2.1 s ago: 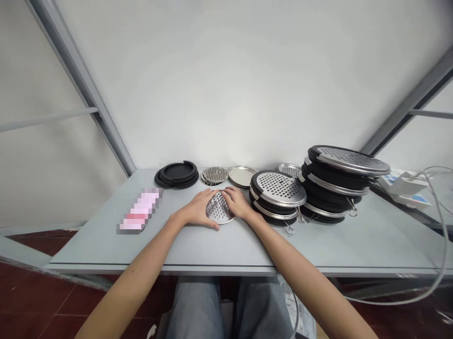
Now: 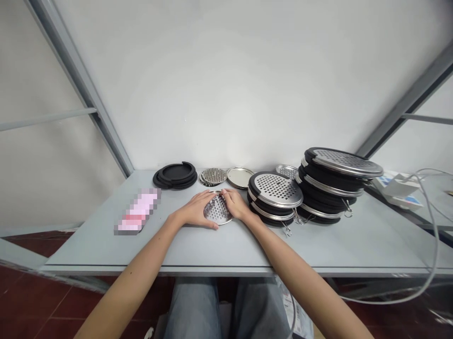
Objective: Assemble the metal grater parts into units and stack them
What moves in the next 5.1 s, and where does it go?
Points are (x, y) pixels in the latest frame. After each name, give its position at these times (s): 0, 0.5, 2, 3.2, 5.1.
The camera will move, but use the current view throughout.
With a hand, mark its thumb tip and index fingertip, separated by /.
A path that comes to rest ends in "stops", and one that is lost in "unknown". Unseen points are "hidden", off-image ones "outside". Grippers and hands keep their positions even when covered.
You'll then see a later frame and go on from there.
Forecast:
right hand: (223, 189)/(217, 197) (222, 189)/(217, 199) (221, 192)/(216, 195) (215, 195)/(207, 189) unknown

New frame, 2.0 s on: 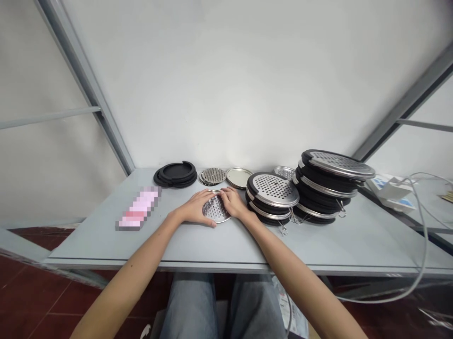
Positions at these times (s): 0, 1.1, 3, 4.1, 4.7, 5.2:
round perforated metal lid: (285, 171) (285, 171) hidden (257, 152) (214, 169) (213, 179)
right hand: (220, 191)/(215, 194) (214, 194)/(207, 187) unknown

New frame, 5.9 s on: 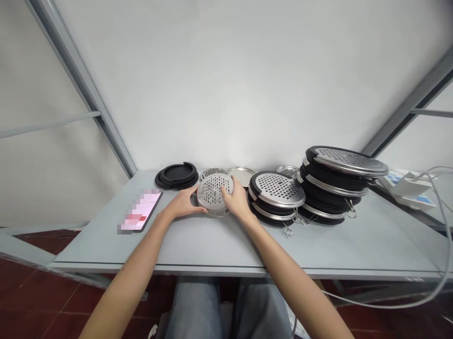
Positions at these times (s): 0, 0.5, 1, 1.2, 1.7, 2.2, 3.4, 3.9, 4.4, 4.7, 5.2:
round perforated metal lid: (215, 191) (214, 197) (214, 197) (216, 197) (215, 198) (215, 198) (215, 200) (216, 196) stops
right hand: (223, 186)/(229, 174) (220, 193)/(226, 187) (221, 192)/(227, 183) (223, 191)/(226, 188) (223, 191)/(227, 192) (224, 192)/(228, 192) (224, 192)/(228, 189) (226, 186)/(229, 181) (225, 185)/(228, 179) (226, 185)/(229, 178) (224, 189)/(226, 181)

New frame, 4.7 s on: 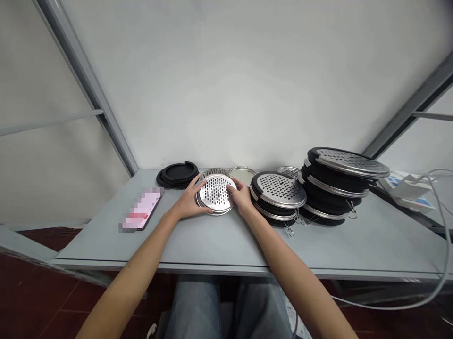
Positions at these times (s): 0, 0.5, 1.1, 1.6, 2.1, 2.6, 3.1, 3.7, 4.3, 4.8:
round perforated metal plate: (217, 213) (216, 213) (216, 206) (217, 203) (218, 200) hidden hidden hidden hidden hidden
round perforated metal lid: (217, 191) (216, 193) (216, 191) (215, 189) (216, 189) (215, 188) (216, 192) (216, 200) stops
left hand: (212, 212)/(208, 180) (212, 218)/(211, 184) (213, 210)/(208, 182) (213, 201)/(209, 190) (214, 202)/(213, 191) (214, 202)/(213, 192) (215, 206)/(219, 195) (213, 216)/(217, 205) (208, 212)/(214, 205) (214, 214)/(218, 206)
right hand: (227, 185)/(230, 178) (225, 189)/(227, 181) (224, 187)/(226, 183) (224, 186)/(224, 186) (226, 187)/(226, 186) (228, 185)/(227, 182) (228, 185)/(225, 182) (228, 213)/(219, 205) (230, 215)/(223, 206) (227, 216)/(219, 209)

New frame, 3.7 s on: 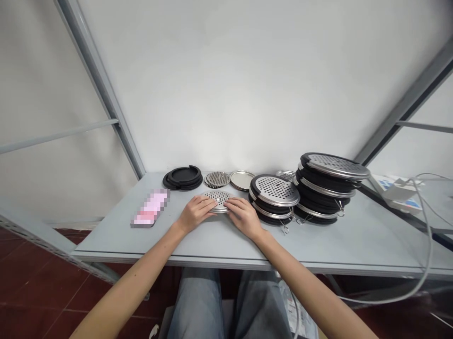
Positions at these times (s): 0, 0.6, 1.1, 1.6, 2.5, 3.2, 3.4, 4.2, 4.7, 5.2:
left hand: (216, 213)/(220, 204) (211, 211)/(217, 204) (217, 213)/(221, 205) (213, 216)/(216, 202) (219, 215)/(222, 206) (208, 208)/(215, 200) (207, 210)/(213, 200) (207, 208)/(211, 195) (211, 216)/(212, 197) (212, 219)/(212, 198)
right hand: (230, 212)/(221, 204) (231, 213)/(225, 206) (228, 214)/(221, 208) (234, 210)/(224, 203) (230, 211)/(225, 202) (233, 209)/(230, 193) (234, 209)/(229, 197) (234, 207)/(230, 198) (234, 208)/(227, 200) (225, 217)/(223, 209)

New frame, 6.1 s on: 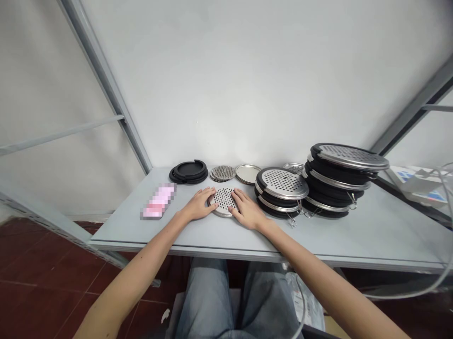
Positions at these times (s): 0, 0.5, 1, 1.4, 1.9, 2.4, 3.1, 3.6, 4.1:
round perforated metal lid: (224, 201) (231, 201) (233, 202) (233, 200) (233, 200) (233, 200) (233, 200) (233, 200) (237, 199)
round black plastic holder: (190, 169) (190, 169) (190, 169) (191, 169) (193, 168) (202, 164) (219, 202) (222, 197) (199, 195)
left hand: (218, 205)/(218, 191) (233, 194)/(229, 187) (228, 190)/(228, 186) (198, 181)/(196, 171) (200, 177)/(199, 173) (201, 172)/(201, 168) (198, 204)/(206, 194) (207, 206)/(213, 198) (187, 205)/(191, 199)
right hand: (229, 208)/(232, 193) (240, 197)/(237, 188) (237, 202)/(234, 194) (237, 202)/(234, 194) (237, 202)/(234, 195) (237, 202)/(233, 195) (238, 207)/(229, 201) (233, 206)/(233, 189) (228, 211)/(228, 196)

